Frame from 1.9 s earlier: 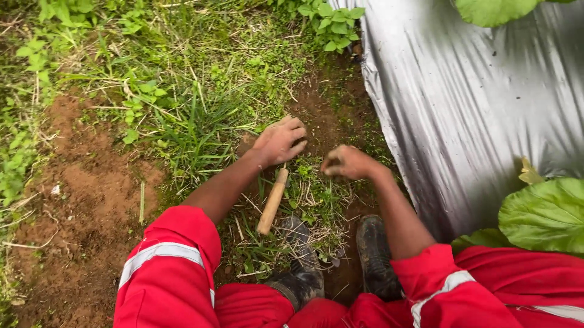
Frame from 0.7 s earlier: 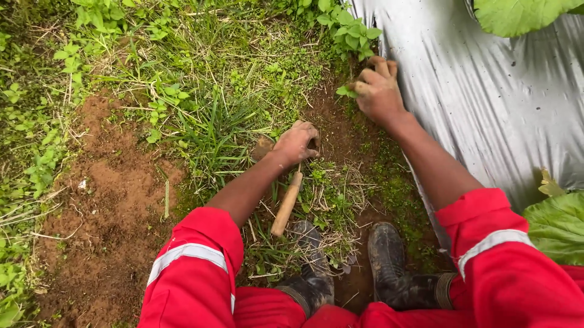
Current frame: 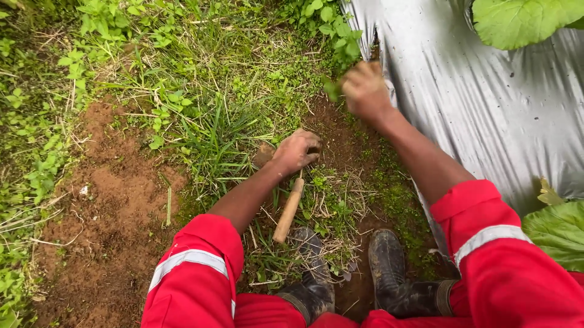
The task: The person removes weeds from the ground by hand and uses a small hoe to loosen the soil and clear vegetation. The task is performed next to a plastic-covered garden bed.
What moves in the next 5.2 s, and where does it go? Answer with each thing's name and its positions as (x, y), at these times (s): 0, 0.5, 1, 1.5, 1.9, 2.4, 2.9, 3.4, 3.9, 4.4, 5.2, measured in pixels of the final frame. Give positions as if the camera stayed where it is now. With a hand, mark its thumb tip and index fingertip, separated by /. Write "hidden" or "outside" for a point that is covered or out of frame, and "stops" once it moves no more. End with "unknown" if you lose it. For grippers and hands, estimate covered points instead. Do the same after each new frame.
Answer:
broad-leaved weed sprig: hidden (336, 64) (331, 118) (329, 108) hidden hidden hidden hidden hidden hidden hidden
left hand: (318, 158)/(321, 147) (320, 158)/(319, 147) (318, 157)/(318, 150) (319, 157)/(319, 148) (321, 156)/(321, 148) (319, 156)/(319, 151) (318, 153)/(317, 147) (319, 152)/(319, 145) (318, 151)/(317, 147) (317, 154)/(316, 149) (311, 128)/(315, 129)
right hand: (335, 83)/(335, 90) (353, 49)/(353, 45) (346, 113)/(344, 121) (339, 124)/(326, 122) (354, 48)/(351, 34) (325, 124)/(326, 122) (350, 43)/(335, 52) (357, 37)/(341, 42) (337, 57)/(324, 63) (340, 84)/(331, 85) (329, 158)/(334, 161)

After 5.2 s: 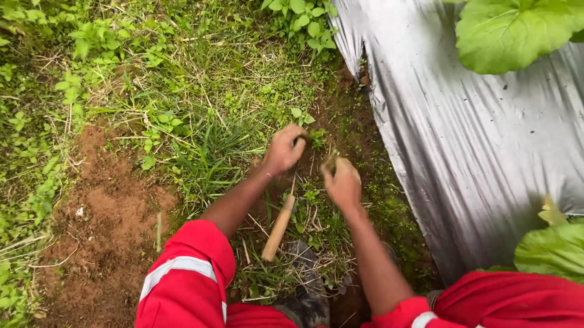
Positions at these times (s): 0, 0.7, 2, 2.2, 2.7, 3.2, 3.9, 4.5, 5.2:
left hand: (302, 138)/(306, 139) (343, 77)/(339, 80) (329, 80)/(329, 79) (314, 78)/(315, 76) (318, 62)/(316, 59) (313, 87)/(315, 86) (306, 79)/(309, 72) (322, 77)/(316, 74) (336, 100)/(316, 78)
right hand: (321, 168)/(326, 170) (315, 182)/(328, 176) stops

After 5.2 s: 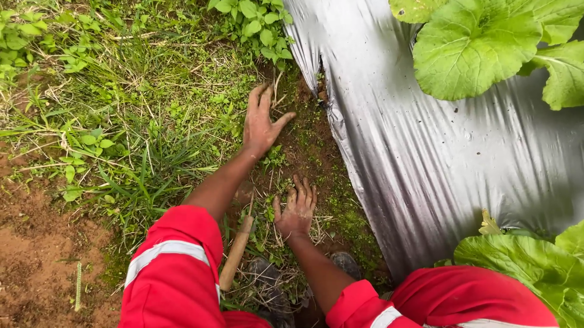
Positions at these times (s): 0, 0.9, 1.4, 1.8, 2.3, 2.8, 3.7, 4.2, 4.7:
bunch of dry stems and weeds: (276, 93) (272, 134) (280, 112) (279, 107) (264, 106) (266, 97) (264, 101) (258, 97) (272, 141)
left hand: (293, 113)/(272, 88) (261, 137)/(268, 131) (271, 115)/(280, 105) (266, 108)/(279, 104) (272, 115)/(260, 100) (252, 109)/(256, 97) (247, 102)/(255, 100) (263, 103)/(250, 84) (256, 148)/(264, 145)

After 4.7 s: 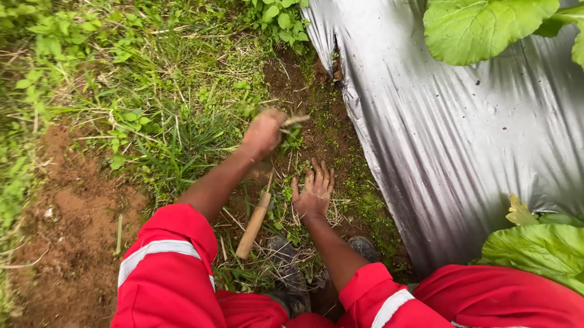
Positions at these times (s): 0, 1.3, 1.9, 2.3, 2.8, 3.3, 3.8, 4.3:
small hoe with wooden handle: (265, 198) (274, 191) (359, 152) (336, 156) (339, 159) (316, 167) (299, 156) (297, 155)
pile of loose weeds and dry grass: (285, 226) (285, 226) (296, 247) (266, 268) (251, 252) stops
left hand: (275, 130)/(283, 128) (229, 116)/(239, 115) (323, 242)/(334, 221) (259, 255)/(265, 243) (289, 233)/(281, 209) (271, 231)/(272, 219) (261, 186)/(262, 161) (259, 183)/(265, 160)
right hand: (294, 178)/(305, 171) (261, 206)/(263, 192) (358, 157)/(346, 170) (334, 162)/(327, 175) (337, 164)/(328, 177) (318, 169)/(305, 178) (300, 154)/(288, 168) (294, 153)/(282, 166)

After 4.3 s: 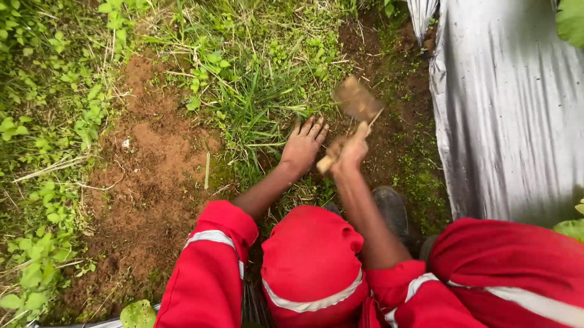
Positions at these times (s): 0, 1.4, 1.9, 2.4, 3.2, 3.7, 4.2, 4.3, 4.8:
small hoe with wooden handle: (361, 128) (348, 125) (354, 105) (339, 118) (357, 137) (346, 125) (352, 138) (343, 151) (354, 136)
leafy green weed clump: hidden (316, 71) (314, 72) (303, 90) (328, 108) (332, 120) (334, 130) (334, 130) (326, 129)
left hand: (318, 150)/(328, 128) (316, 152)/(321, 134) (319, 156)/(322, 137) (316, 151)/(320, 138) (326, 161)/(324, 148) (317, 163)/(329, 147) (323, 166)/(328, 150) (323, 167)/(332, 150) (317, 167)/(320, 155)
right hand: (366, 124)/(351, 136) (350, 122)/(339, 137) (357, 102)/(347, 115) (338, 112)/(337, 130) (364, 136)/(349, 148) (351, 118)/(341, 140) (357, 133)/(344, 151) (348, 150)/(336, 167) (359, 133)/(344, 148)

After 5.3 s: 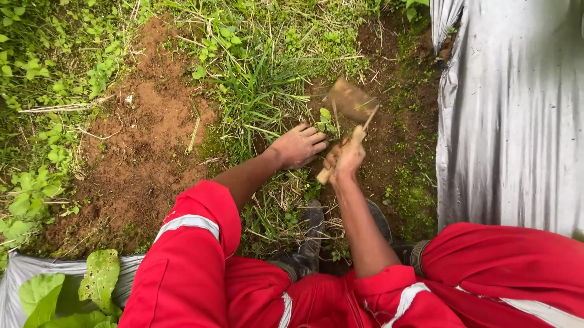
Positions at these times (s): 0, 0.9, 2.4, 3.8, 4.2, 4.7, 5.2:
small hoe with wooden handle: (357, 131) (363, 126) (323, 160) (331, 116) (333, 117) (342, 111) (334, 113)
left hand: (315, 159)/(320, 147) (312, 161)/(319, 147) (313, 162)/(331, 150) (291, 170)/(292, 152) (292, 153)/(285, 149) (290, 157)/(282, 154) (290, 157)/(281, 157)
right hand: (363, 128)/(345, 142) (369, 125)/(351, 137) (327, 163)/(308, 179) (338, 113)/(323, 132) (341, 112)/(326, 131) (351, 107)/(331, 122) (340, 108)/(322, 124)

